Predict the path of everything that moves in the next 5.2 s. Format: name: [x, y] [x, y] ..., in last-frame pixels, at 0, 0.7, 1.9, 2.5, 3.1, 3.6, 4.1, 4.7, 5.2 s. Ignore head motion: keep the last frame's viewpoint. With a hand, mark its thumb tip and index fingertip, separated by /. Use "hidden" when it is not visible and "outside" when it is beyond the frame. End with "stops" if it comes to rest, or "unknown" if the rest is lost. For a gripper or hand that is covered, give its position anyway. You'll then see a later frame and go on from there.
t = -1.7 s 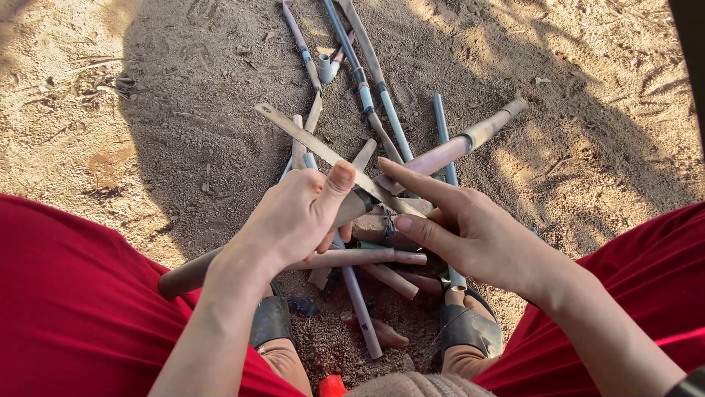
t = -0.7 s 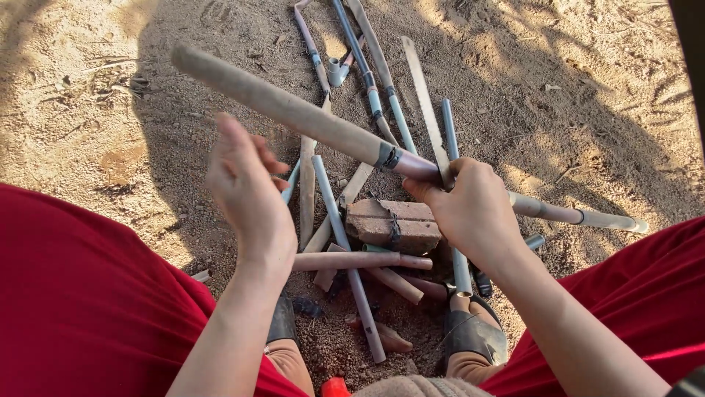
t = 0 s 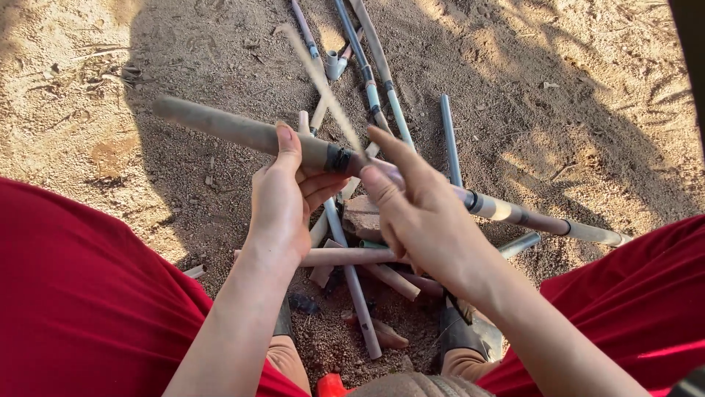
long jointed PVC pipe with black bindings: [374, 169] [380, 176] [381, 176] [379, 173] [398, 180] [397, 177] [387, 173] [403, 170] [418, 165]
hacksaw blade with black taped handle: [369, 165] [361, 183] [367, 185] [387, 164] [367, 191] [370, 186] [412, 169] [377, 178] [384, 158]
left hand: [280, 130]/[324, 149] [281, 130]/[319, 135] [285, 130]/[323, 135] [291, 127]/[326, 134] [285, 131]/[320, 142] [292, 135]/[328, 148] [295, 124]/[326, 144] [299, 126]/[336, 144] [309, 122]/[339, 134]
right hand: [368, 175]/[373, 127] [362, 191]/[354, 152] [370, 197]/[359, 152] [395, 171]/[375, 143] [369, 208]/[359, 152] [374, 206]/[361, 160] [414, 165]/[395, 131] [381, 204]/[371, 147] [390, 194]/[380, 131]

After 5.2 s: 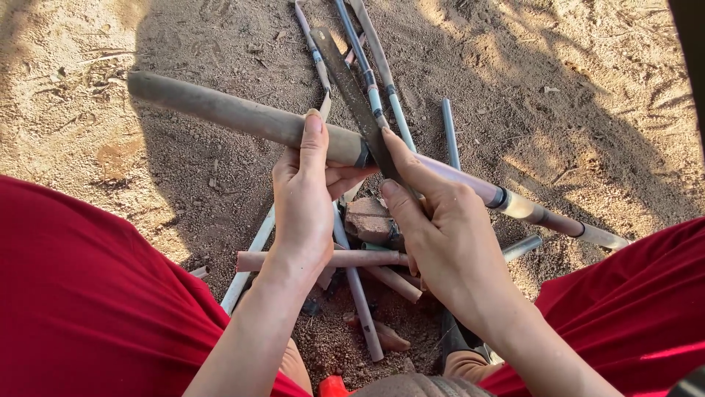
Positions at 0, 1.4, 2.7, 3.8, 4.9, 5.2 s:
long jointed PVC pipe with black bindings: [419, 167] [382, 197] [389, 218] [376, 220] [382, 225] [382, 226]
hacksaw blade with black taped handle: [386, 160] [418, 224] [455, 180] [380, 189] [397, 190] [399, 191]
left hand: [311, 123]/[341, 136] [282, 133]/[294, 131] [298, 125]/[304, 150] [343, 149]/[353, 160] [364, 154]/[365, 129] [366, 159]/[366, 127]
right hand: [391, 195]/[381, 133] [406, 181]/[377, 153] [456, 151]/[444, 164] [393, 180]/[383, 130] [408, 177]/[388, 135] [411, 177]/[387, 137]

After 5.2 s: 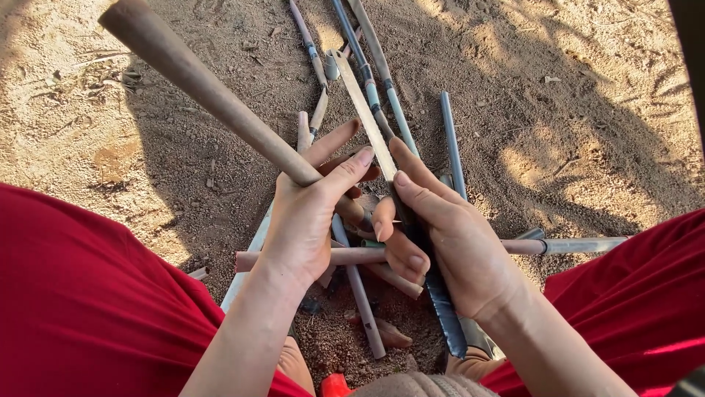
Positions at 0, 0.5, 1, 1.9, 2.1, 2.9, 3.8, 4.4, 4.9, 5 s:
long jointed PVC pipe with black bindings: [380, 228] [381, 227] [387, 231] [388, 229] [391, 231] [396, 218] [436, 224] [458, 229] stops
hacksaw blade with black taped handle: [397, 193] [394, 190] [422, 186] [420, 254] [431, 246] [454, 212] [481, 214] [492, 222] stops
left hand: [363, 161]/[363, 128] [361, 162]/[354, 129] [345, 158]/[339, 150] [341, 174]/[333, 131] [338, 154]/[337, 145] [295, 193]/[334, 211] [398, 250]/[371, 208] [449, 283]/[413, 291] [442, 271]/[423, 305] [438, 271]/[431, 318]
right hand: [408, 179]/[384, 138] [404, 180]/[388, 139] [425, 178]/[390, 155] [411, 225]/[423, 217] [412, 229]/[404, 221] [424, 206]/[429, 211] [461, 199]/[473, 183] [477, 224]/[509, 170] [477, 224]/[480, 199] [474, 225]/[475, 198]

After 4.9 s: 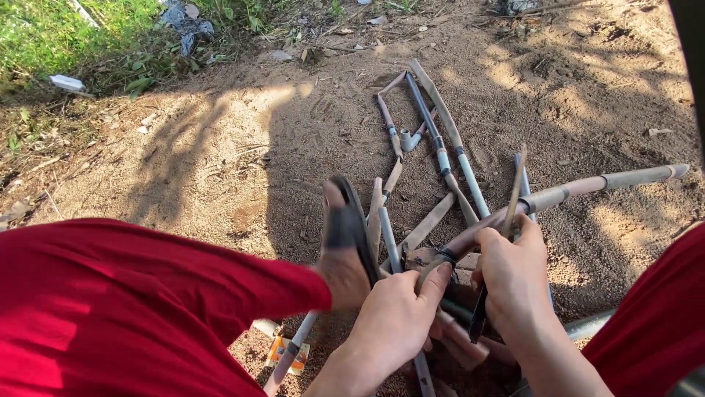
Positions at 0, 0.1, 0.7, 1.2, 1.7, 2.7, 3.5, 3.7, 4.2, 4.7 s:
long jointed PVC pipe with black bindings: [465, 240] [465, 240] [446, 232] [401, 198] [417, 217] [423, 224] [430, 225] [428, 216] [408, 210] [423, 221]
hacksaw blade with black taped handle: [503, 235] [501, 237] [494, 258] [424, 235] [401, 255] [417, 266] [421, 260] [419, 250] [410, 240] [416, 262]
left hand: [442, 269]/[437, 307] [442, 272]/[442, 317] [411, 266]/[426, 269] [380, 239]/[401, 248] [400, 271]/[407, 263] [397, 276]/[411, 272] [403, 284]/[414, 276] [413, 270]/[429, 269] [396, 263]/[411, 257] [401, 283]/[418, 269]
right hand: [486, 238]/[493, 218] [484, 239]/[487, 218] [480, 259]/[469, 257] [423, 253]/[420, 216] [397, 263]/[413, 217] [418, 275]/[411, 242] [425, 279]/[420, 250] [422, 265]/[416, 236] [417, 258]/[413, 228] [414, 280]/[419, 243]

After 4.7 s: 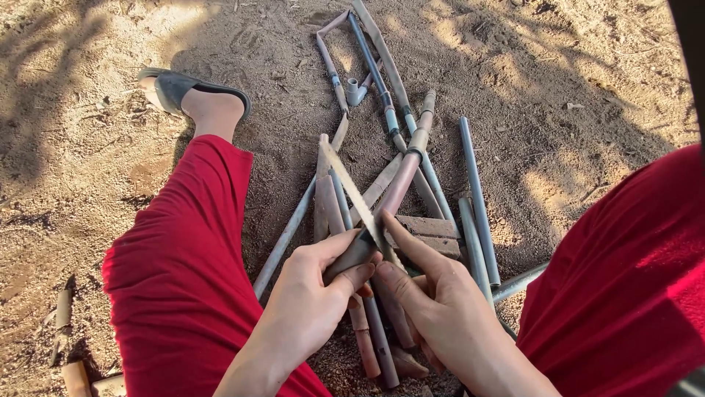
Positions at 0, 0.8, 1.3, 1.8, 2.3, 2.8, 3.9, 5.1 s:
long jointed PVC pipe with black bindings: [394, 196] [391, 211] [390, 201] [393, 202] [392, 200] [397, 199] [383, 196] [396, 203]
hacksaw blade with black taped handle: [383, 243] [378, 257] [395, 232] [375, 240] [375, 230] [384, 231] [370, 243] [386, 245]
left hand: [369, 268]/[385, 251] [361, 284]/[377, 267] [358, 276]/[372, 239] [353, 279]/[366, 252] [365, 265]/[375, 233] [378, 268]/[380, 225] [360, 270]/[369, 239] [366, 276]/[382, 244]
right hand: [384, 265]/[384, 219] [388, 284]/[378, 245] [402, 254]/[396, 210] [380, 267]/[368, 219] [384, 259]/[372, 218] [391, 259]/[384, 216] [374, 260]/[371, 212] [388, 263]/[381, 221]

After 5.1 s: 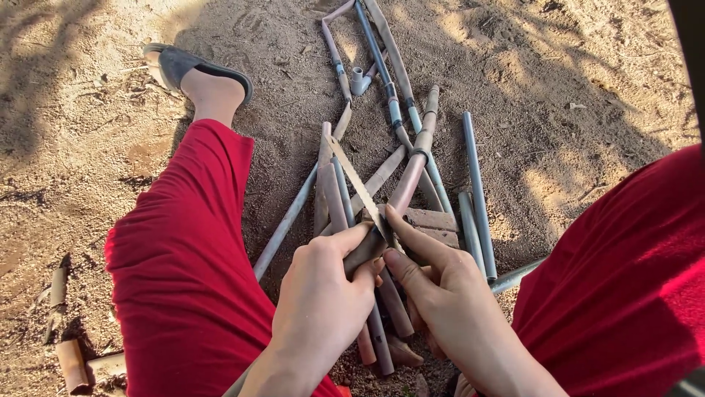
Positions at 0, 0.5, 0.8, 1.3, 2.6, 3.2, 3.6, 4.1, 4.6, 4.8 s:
long jointed PVC pipe with black bindings: [402, 195] [405, 193] [415, 190] [419, 187] [408, 200] [414, 188] [420, 186] [397, 200] [398, 201] [408, 209]
hacksaw blade with black taped handle: [389, 238] [394, 225] [406, 219] [413, 216] [399, 233] [423, 212] [425, 206] [406, 229] [411, 233] [406, 239]
left hand: [369, 268]/[385, 236] [381, 263]/[391, 243] [392, 260]/[400, 239] [393, 261]/[398, 256] [388, 257]/[375, 274] [391, 231]/[410, 256] [382, 226]/[407, 248] [387, 267]/[358, 251] [383, 264]/[375, 278] [388, 270]/[388, 293]
right hand: [391, 255]/[384, 213] [401, 251]/[392, 214] [412, 246]/[403, 206] [417, 242]/[411, 206] [405, 252]/[395, 225] [426, 232]/[423, 202] [431, 225]/[422, 196] [417, 242]/[400, 220] [422, 244]/[406, 223] [415, 254]/[403, 231]

